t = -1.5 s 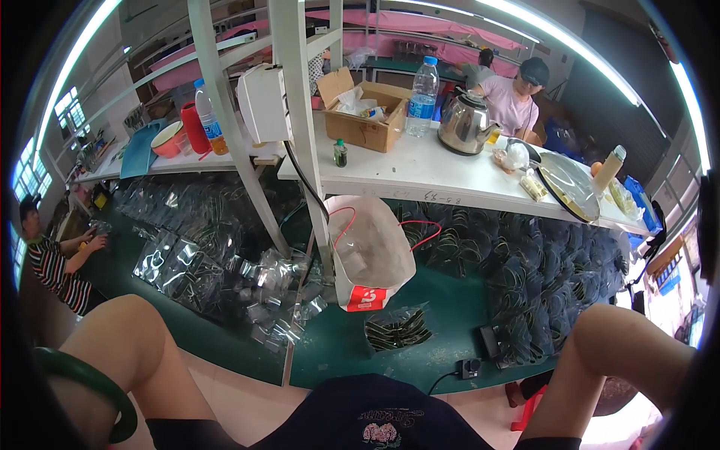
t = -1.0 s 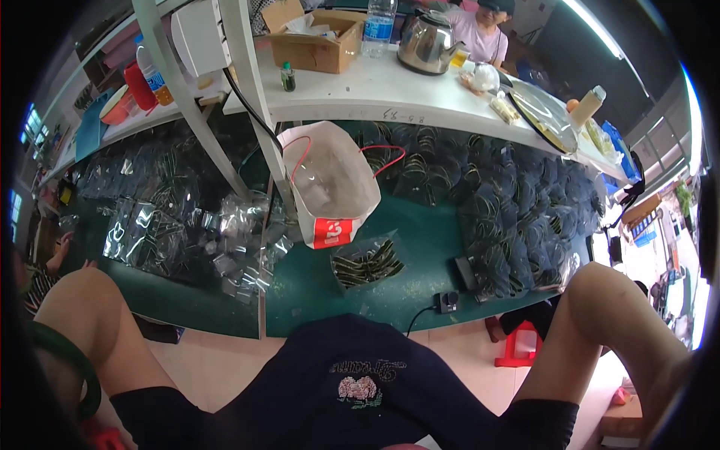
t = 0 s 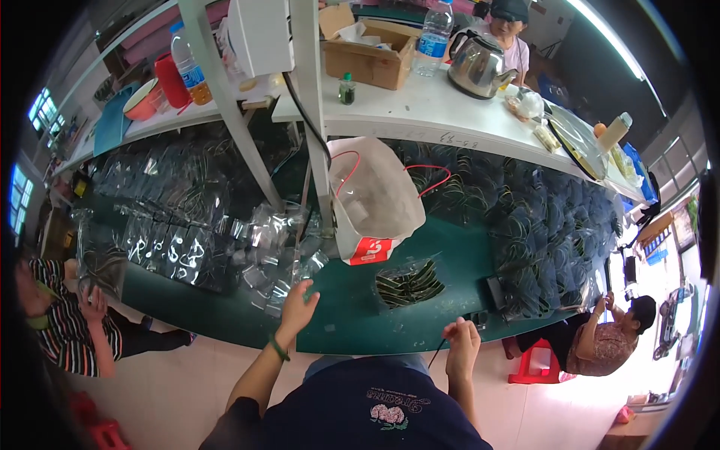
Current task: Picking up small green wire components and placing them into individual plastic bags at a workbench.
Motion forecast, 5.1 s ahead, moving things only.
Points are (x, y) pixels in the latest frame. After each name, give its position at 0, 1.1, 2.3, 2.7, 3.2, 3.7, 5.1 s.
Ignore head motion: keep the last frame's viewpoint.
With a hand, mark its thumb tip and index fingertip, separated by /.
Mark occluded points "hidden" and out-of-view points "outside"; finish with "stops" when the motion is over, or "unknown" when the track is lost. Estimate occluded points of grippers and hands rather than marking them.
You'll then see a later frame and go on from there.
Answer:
left hand: (318, 296)/(309, 281) (386, 290)/(372, 258) (390, 285)/(392, 268) (391, 291)/(396, 275) (394, 287)/(397, 276) (399, 301)/(404, 288) (397, 324)/(381, 305)
right hand: (463, 317)/(456, 330) (406, 299)/(407, 277) (412, 290)/(414, 279) (405, 294)/(406, 285) (406, 297)/(405, 290) (407, 291)/(408, 287) (399, 293)/(401, 291)

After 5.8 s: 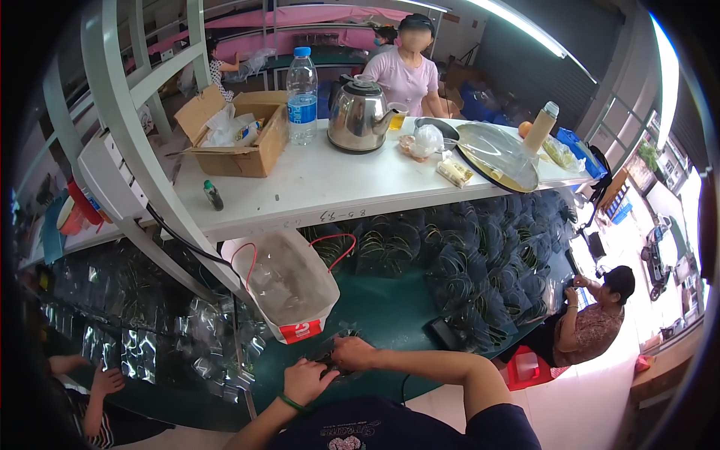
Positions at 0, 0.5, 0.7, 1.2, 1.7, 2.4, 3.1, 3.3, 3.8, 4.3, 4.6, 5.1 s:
left hand: (335, 373)/(325, 371) (317, 365)/(316, 361) (317, 367)/(316, 363) (315, 364)/(316, 358) (320, 371)/(320, 366) (323, 374)/(319, 373) (322, 391)/(319, 380) (321, 392)/(319, 386) (324, 390)/(317, 387) (324, 387)/(315, 381) (325, 384)/(316, 374) (325, 388)/(316, 383)
right hand: (339, 363)/(341, 361) (339, 363)/(341, 362) (340, 363)/(341, 361) (346, 364)/(348, 361) (343, 365)/(345, 364) (342, 375)/(334, 368) (331, 371)/(322, 356) (332, 373)/(323, 356) (338, 374)/(325, 358) (341, 366)/(322, 356) (339, 368)/(325, 358) (337, 367)/(330, 359)

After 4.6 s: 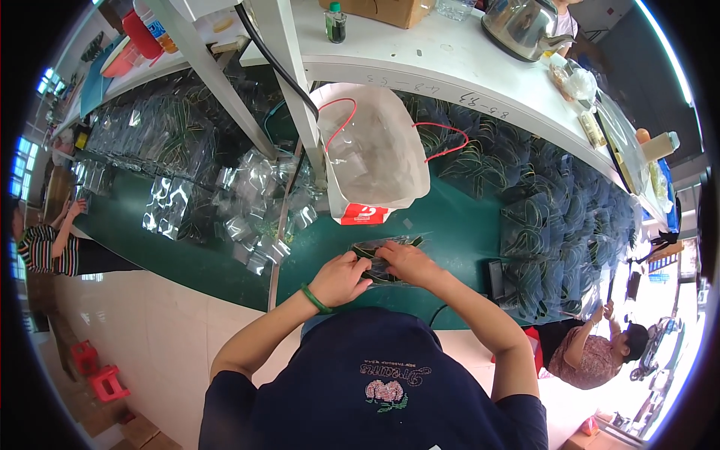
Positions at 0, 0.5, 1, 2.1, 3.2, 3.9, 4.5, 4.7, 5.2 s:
left hand: (370, 284)/(366, 270) (368, 288)/(361, 279) (364, 291)/(361, 285) (363, 292)/(360, 280) (366, 287)/(356, 277) (365, 288)/(360, 277) (365, 284)/(352, 271) (358, 279)/(347, 272) (355, 273)/(348, 269)
right hand: (388, 271)/(379, 254) (386, 268)/(382, 257) (383, 272)/(381, 260) (382, 276)/(380, 259) (379, 270)/(378, 257) (379, 269)/(381, 259) (371, 267)/(369, 257) (367, 265)/(364, 255) (369, 277)/(371, 260)

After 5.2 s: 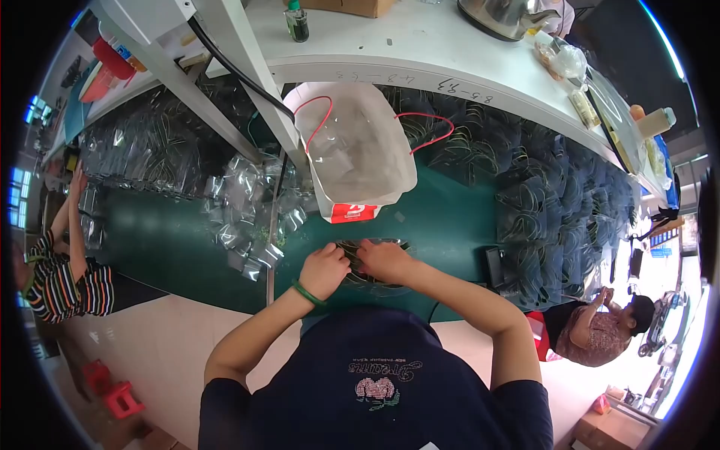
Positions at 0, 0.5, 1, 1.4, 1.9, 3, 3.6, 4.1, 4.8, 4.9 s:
clear plastic bag of green wire components: (372, 265) (370, 265) (370, 264) (373, 268) (356, 263) (388, 247) (386, 244) (387, 288) stops
left hand: (348, 273)/(341, 269) (345, 279)/(342, 276) (351, 279)/(346, 275) (352, 278)/(345, 274) (337, 298)/(341, 290) (367, 288)/(371, 282) (367, 291)/(367, 288) (256, 437)/(340, 312) outside outside
right hand: (363, 275)/(364, 257) (356, 268)/(361, 252) (359, 259)/(360, 251) (370, 272)/(362, 255) (373, 274)/(365, 257) (396, 289)/(392, 280) (396, 293)/(389, 284) (395, 274)/(394, 259) (427, 303)/(427, 295) (420, 295)/(419, 287)

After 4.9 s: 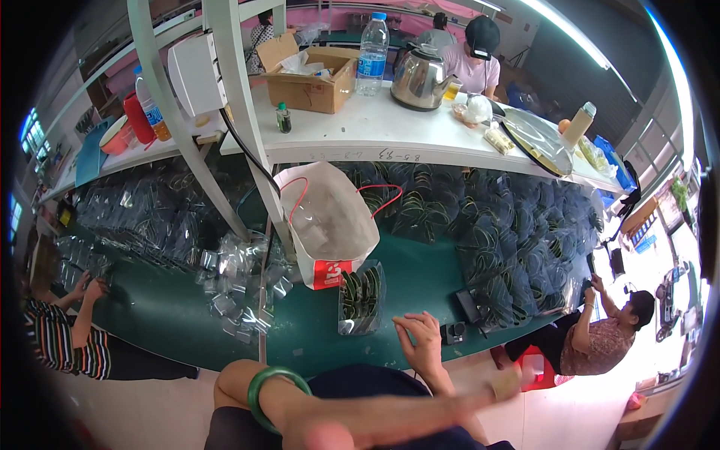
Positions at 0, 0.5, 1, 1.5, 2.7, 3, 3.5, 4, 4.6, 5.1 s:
clear plastic bag of green wire components: (361, 297) (361, 297) (379, 322) (379, 324) (383, 323) (382, 321) (371, 296) stops
left hand: (299, 374)/(508, 337) (331, 278)/(347, 266) (375, 355)/(373, 344) (350, 351)/(357, 345) (360, 358)/(365, 350) (359, 353)/(365, 346) (331, 333)/(341, 316) (350, 311)/(343, 303) (369, 325)/(377, 310) (358, 325)/(363, 309)
right hand: (399, 326)/(397, 319) (338, 334)/(341, 311) (419, 323)/(419, 317) (369, 364)/(367, 354) (385, 369)/(382, 355) (386, 366)/(378, 353) (414, 341)/(425, 316) (396, 300)/(402, 287) (390, 317)/(384, 300) (392, 316)/(383, 301)

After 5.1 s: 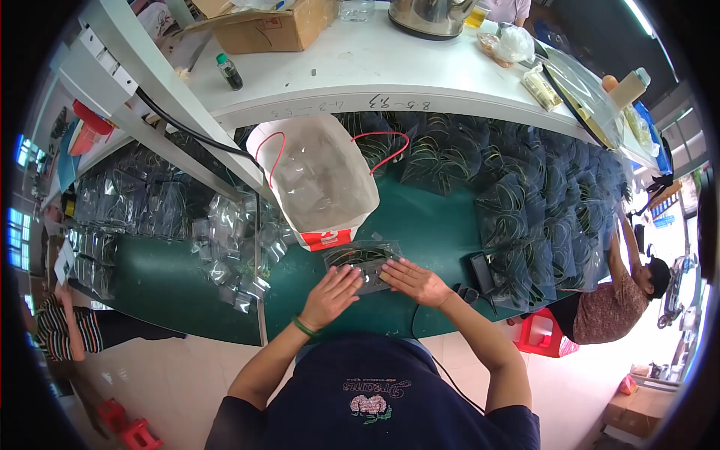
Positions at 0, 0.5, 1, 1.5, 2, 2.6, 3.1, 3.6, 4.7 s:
clear plastic bag of green wire components: (363, 265) (363, 263) (384, 271) (391, 279) (379, 292) (373, 289) (369, 291) (380, 307) (373, 298)
left hand: (355, 298)/(360, 282) (344, 289)/(340, 261) (354, 321)/(353, 295) (365, 277)/(365, 269) (361, 290)/(370, 273) (374, 267)/(374, 267) (374, 265)/(375, 263) (361, 313)/(367, 293) (361, 307)/(370, 296)
right hand: (393, 289)/(383, 273) (389, 294)/(384, 272) (392, 278)/(391, 264) (386, 326)/(399, 295) (389, 287)/(391, 267) (386, 293)/(384, 271) (375, 287)/(377, 272) (453, 282)/(455, 269) (393, 306)/(398, 290)

